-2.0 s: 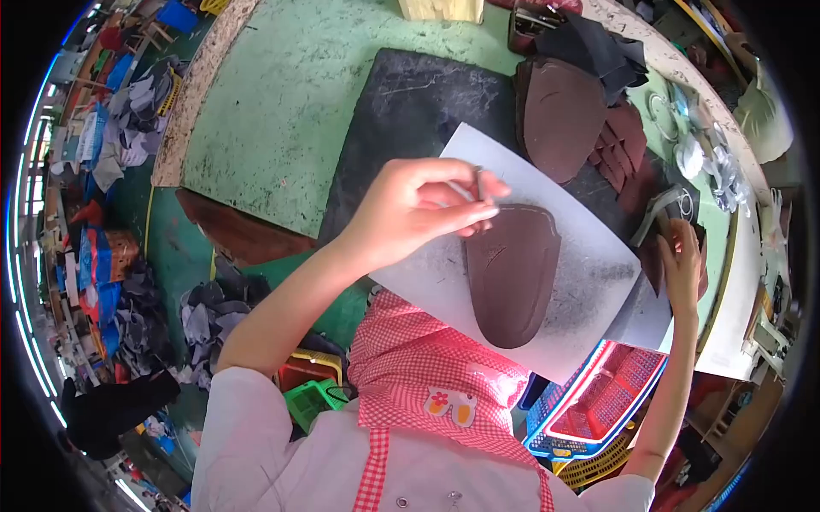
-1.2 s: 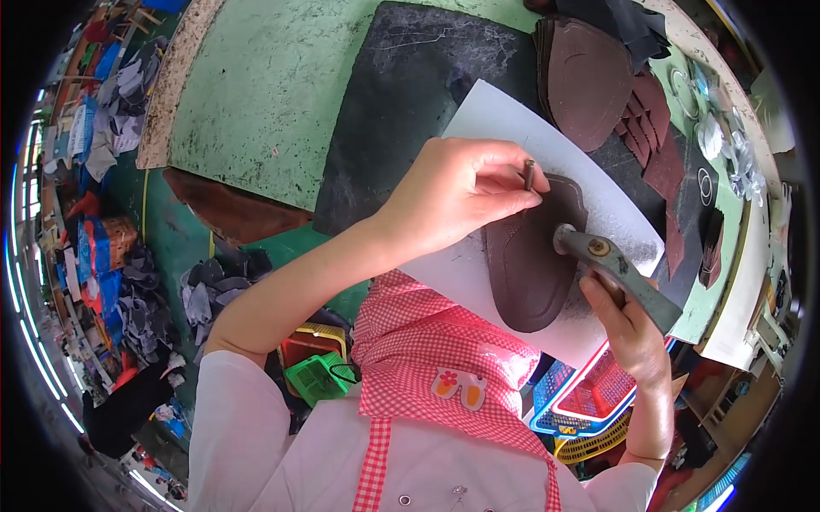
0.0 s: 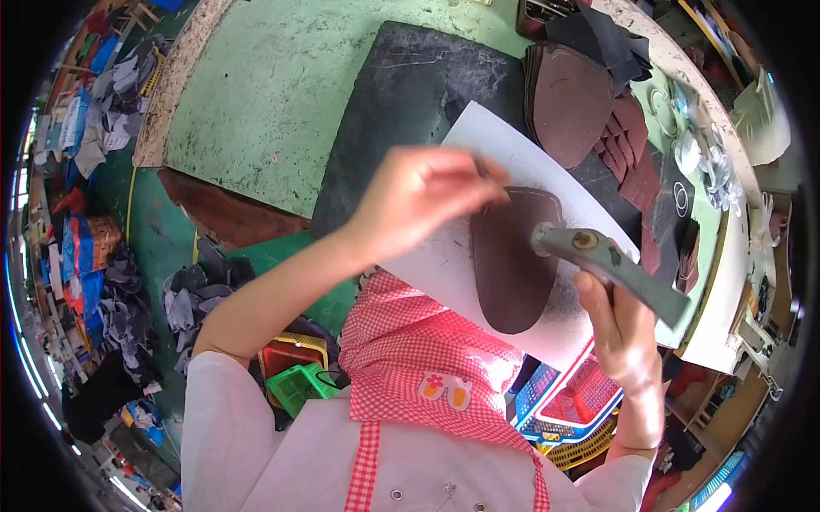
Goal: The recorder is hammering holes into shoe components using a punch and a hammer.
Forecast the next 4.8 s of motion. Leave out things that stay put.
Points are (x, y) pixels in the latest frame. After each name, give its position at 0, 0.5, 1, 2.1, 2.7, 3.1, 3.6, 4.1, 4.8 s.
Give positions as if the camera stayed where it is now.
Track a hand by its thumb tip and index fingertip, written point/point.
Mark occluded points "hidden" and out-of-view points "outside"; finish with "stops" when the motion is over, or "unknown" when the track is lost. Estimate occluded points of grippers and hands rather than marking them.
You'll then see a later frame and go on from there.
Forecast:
hammer with wooden handle: (594, 256) (577, 236) (576, 138) (560, 302) (506, 327) (512, 323) (572, 261) (578, 263) (608, 224)
small metal hole punch: (482, 168) (546, 281) (400, 61) (434, 88) (449, 103) (468, 118) (495, 141) (525, 169) (512, 182)
brown leather shoe piece: (514, 261) (524, 268) (376, 87) stops
brown leather shoe piece: (571, 104) (571, 104) (578, 86) (527, 227) (525, 230) (523, 234) stops
small dark fabric scrap: (454, 109) (454, 109) (454, 109) (454, 109) (449, 113) (320, 274) hidden hidden hidden
left hand: (489, 203)/(499, 192) (536, 298)/(551, 293) (416, 82)/(423, 67) (437, 103)/(435, 93) (442, 108)/(436, 100) (298, 279)/(287, 254) (431, 226)/(458, 224) (520, 192)/(535, 174) (505, 198)/(515, 187)
right hand: (574, 288)/(571, 262) (562, 257)/(554, 251) (593, 153)/(584, 116) (554, 298)/(554, 278) (504, 337)/(528, 319) (518, 325)/(535, 309) (557, 286)/(563, 283) (562, 285)/(562, 279) (591, 255)/(590, 232)

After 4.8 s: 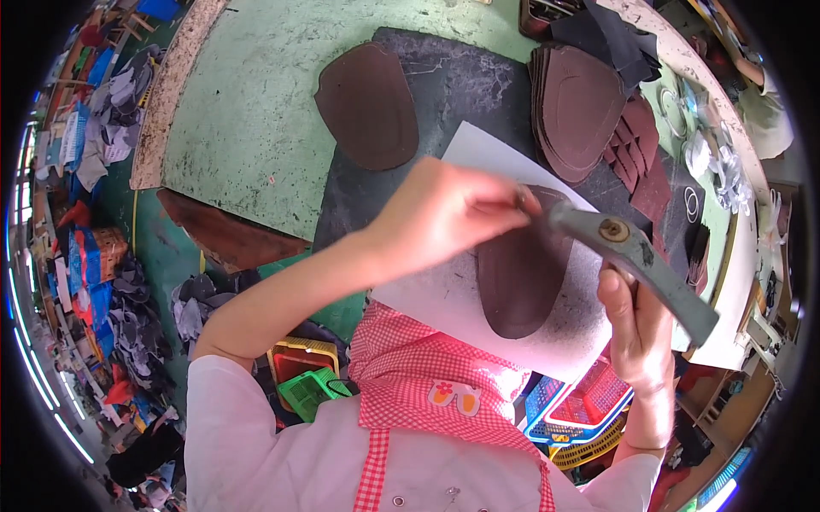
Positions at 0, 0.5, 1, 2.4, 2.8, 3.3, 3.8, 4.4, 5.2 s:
hammer with wooden handle: (620, 246) (682, 314) (599, 259) (551, 328) (562, 289) (684, 277) (640, 250) (567, 253) (579, 150)
small metal hole punch: (520, 200) (539, 236) (546, 250) (408, 122) (486, 183) (509, 214) (486, 205) (503, 217) (362, 57)
brown leather shoe piece: (521, 266) (521, 266) (522, 275) (375, 102) (375, 102) (375, 102) (375, 102) (375, 102) hidden
brown leather shoe piece: (580, 110) (580, 110) (580, 110) (517, 232) (504, 262) (504, 262) (504, 262) (501, 264) (373, 98)
left hand: (512, 217)/(523, 204) (508, 226)/(522, 220) (547, 267)/(550, 257) (423, 142)/(429, 118) (485, 206)/(496, 190) (501, 225)/(505, 212) (482, 222)/(493, 209) (494, 220)/(504, 210) (364, 71)/(372, 55)
right hand: (601, 280)/(600, 253) (697, 359)/(638, 338) (569, 279)/(569, 260) (561, 321)/(563, 301) (556, 303)/(571, 295) (639, 313)/(643, 291) (598, 285)/(601, 263) (553, 273)/(553, 265) (595, 167)/(597, 126)

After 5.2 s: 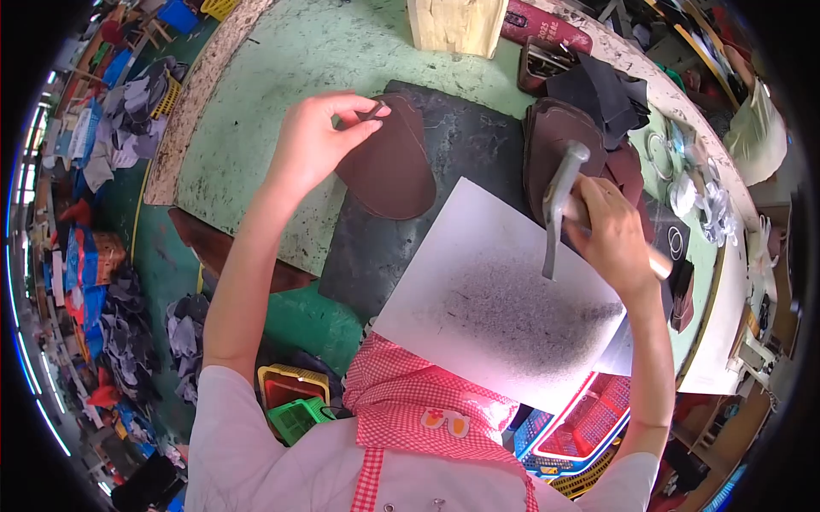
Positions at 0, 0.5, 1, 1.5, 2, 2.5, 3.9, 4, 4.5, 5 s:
hammer with wooden handle: (561, 202) (590, 224) (557, 324) (563, 304) (601, 274) (560, 291) (675, 208) (651, 233) (586, 308) (599, 297)
small metal hole punch: (372, 113) (414, 155) (494, 227) (498, 228) (496, 229) (469, 215) hidden hidden (537, 335) (530, 337)
brown leather shoe piece: (565, 147) (575, 165) (499, 297) (499, 297) (499, 297) (499, 297) (525, 326) (525, 328) (526, 349) (526, 353)
brown leather shoe piece: hidden hidden (561, 166) (561, 166) (561, 166) (561, 166) (603, 187) (591, 215) (563, 258) (563, 257)
left hand: (373, 126)/(381, 111) (425, 176)/(434, 160) (494, 245)/(503, 230) (499, 248)/(505, 239) (493, 251)/(501, 240) (480, 249)/(487, 237) (516, 316)/(537, 313) (515, 313)/(536, 308) (527, 351)/(547, 342) (520, 358)/(539, 340)
right hand: (576, 217)/(578, 181) (593, 224)/(594, 201) (536, 344)/(553, 326) (546, 321)/(556, 320) (569, 300)/(574, 282) (544, 312)/(548, 304) (634, 215)/(644, 198) (620, 245)/(627, 230) (558, 319)/(564, 310) (561, 315)/(567, 302)

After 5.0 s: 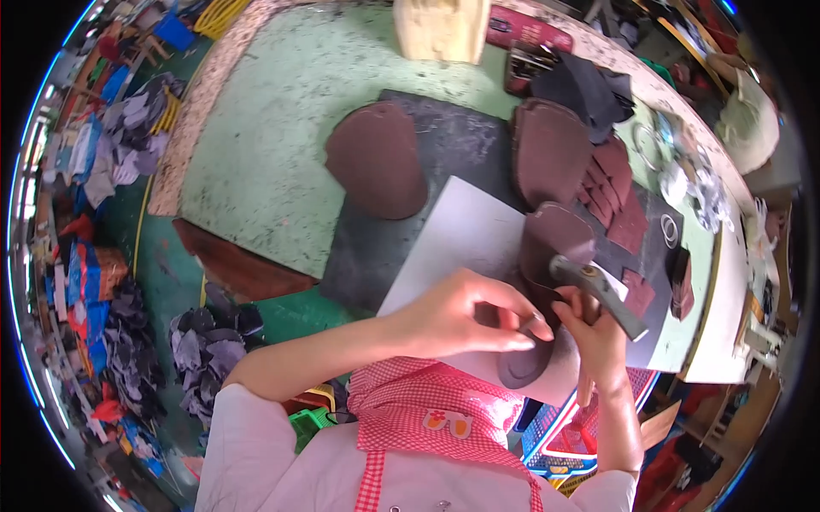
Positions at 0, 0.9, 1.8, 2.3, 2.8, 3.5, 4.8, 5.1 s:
hammer with wooden handle: (594, 287) (559, 324) (637, 300) (607, 283) (560, 305) (590, 316) (394, 502) outside
small metal hole punch: (527, 326) (427, 197) (496, 268) (481, 267) (500, 266) (538, 243) hidden hidden
brown leather shoe piece: (523, 339) (373, 163) (373, 163) (373, 163) (373, 163) hidden hidden hidden
brown leather shoe piece: (556, 250) (493, 298) (498, 302) (498, 302) (500, 313) (388, 160) (388, 160) hidden
left hand: (518, 347)/(536, 329) (438, 212)/(443, 196) (487, 276)/(492, 265) (476, 280)/(485, 266) (498, 289)/(507, 282) (539, 258)/(506, 264) (447, 382)/(441, 361) (480, 260)/(497, 230)
right hand: (558, 307)/(563, 294) (538, 343)/(557, 332) (587, 309)/(579, 293) (576, 318)/(593, 267) (540, 327)/(539, 311) (563, 348)/(571, 346) (313, 508)/(288, 498) outside/(301, 510)

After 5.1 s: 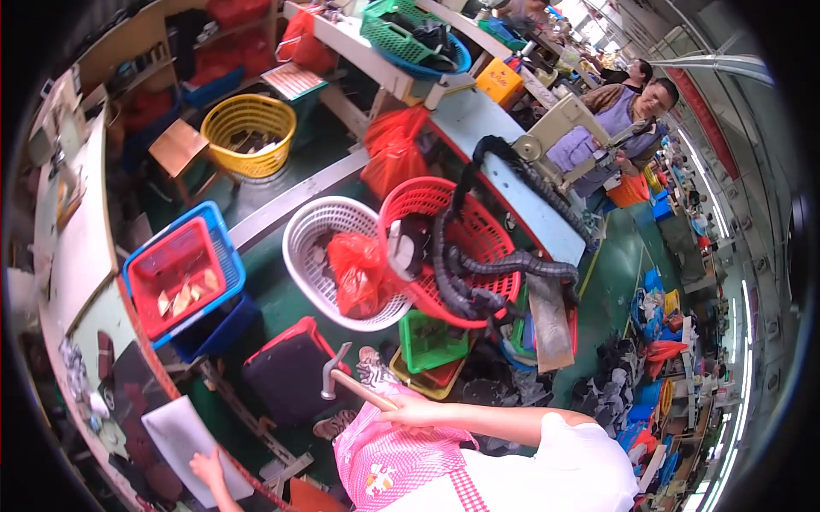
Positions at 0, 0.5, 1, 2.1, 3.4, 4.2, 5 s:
hammer with wooden handle: (343, 379) (427, 326) (427, 325) (275, 267) (232, 210) (242, 200) (235, 197)
round red plastic basket: (450, 251) (450, 251) (450, 251) (450, 251) (430, 270) (436, 263) (439, 264)
left hand: (214, 452)/(201, 457) (207, 459)/(194, 457) (207, 461)/(195, 459) (277, 254)/(258, 255) (241, 200)/(228, 189) (250, 180)/(238, 171) (239, 175)/(228, 170)
right hand: (373, 418)/(381, 415) (441, 366)/(447, 364) (441, 363)/(445, 361) (300, 274)/(301, 286) (370, 284)/(384, 281) (365, 271)/(382, 274) (374, 273)/(381, 280)

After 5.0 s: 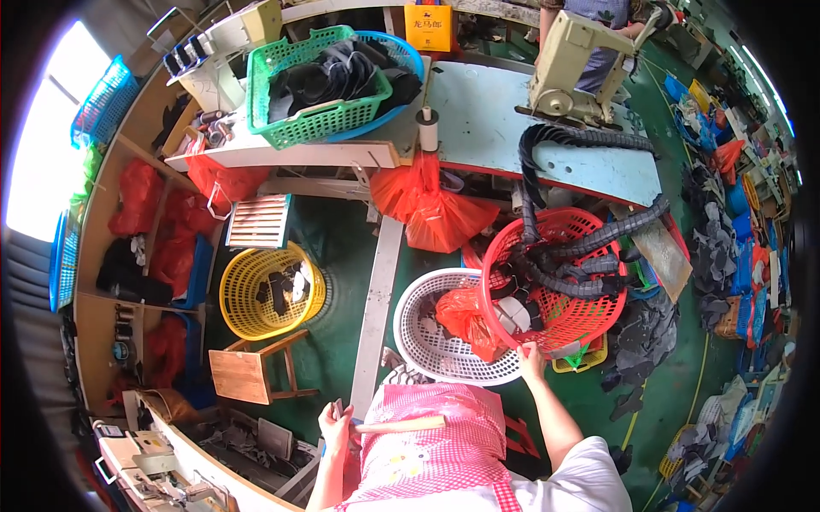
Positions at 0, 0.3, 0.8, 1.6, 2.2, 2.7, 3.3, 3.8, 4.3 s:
hammer with wooden handle: (374, 428) (344, 417) (321, 407) (329, 394) (328, 362) (299, 340) (299, 331) (314, 357) (311, 367)
left hand: (352, 404)/(341, 413) (322, 394)/(312, 401) (300, 384)/(294, 389) (306, 377)/(298, 387) (304, 349)/(295, 358) (283, 320)/(274, 326) (284, 312)/(273, 317) (306, 348)/(300, 351) (320, 358)/(312, 360)
right hand: (516, 347)/(525, 345) (488, 342)/(494, 338) (469, 358)/(474, 356) (474, 353)/(474, 352) (440, 307)/(440, 308) (444, 317)/(445, 319) (447, 331)/(447, 332) (407, 253)/(404, 240) (434, 186)/(426, 186)

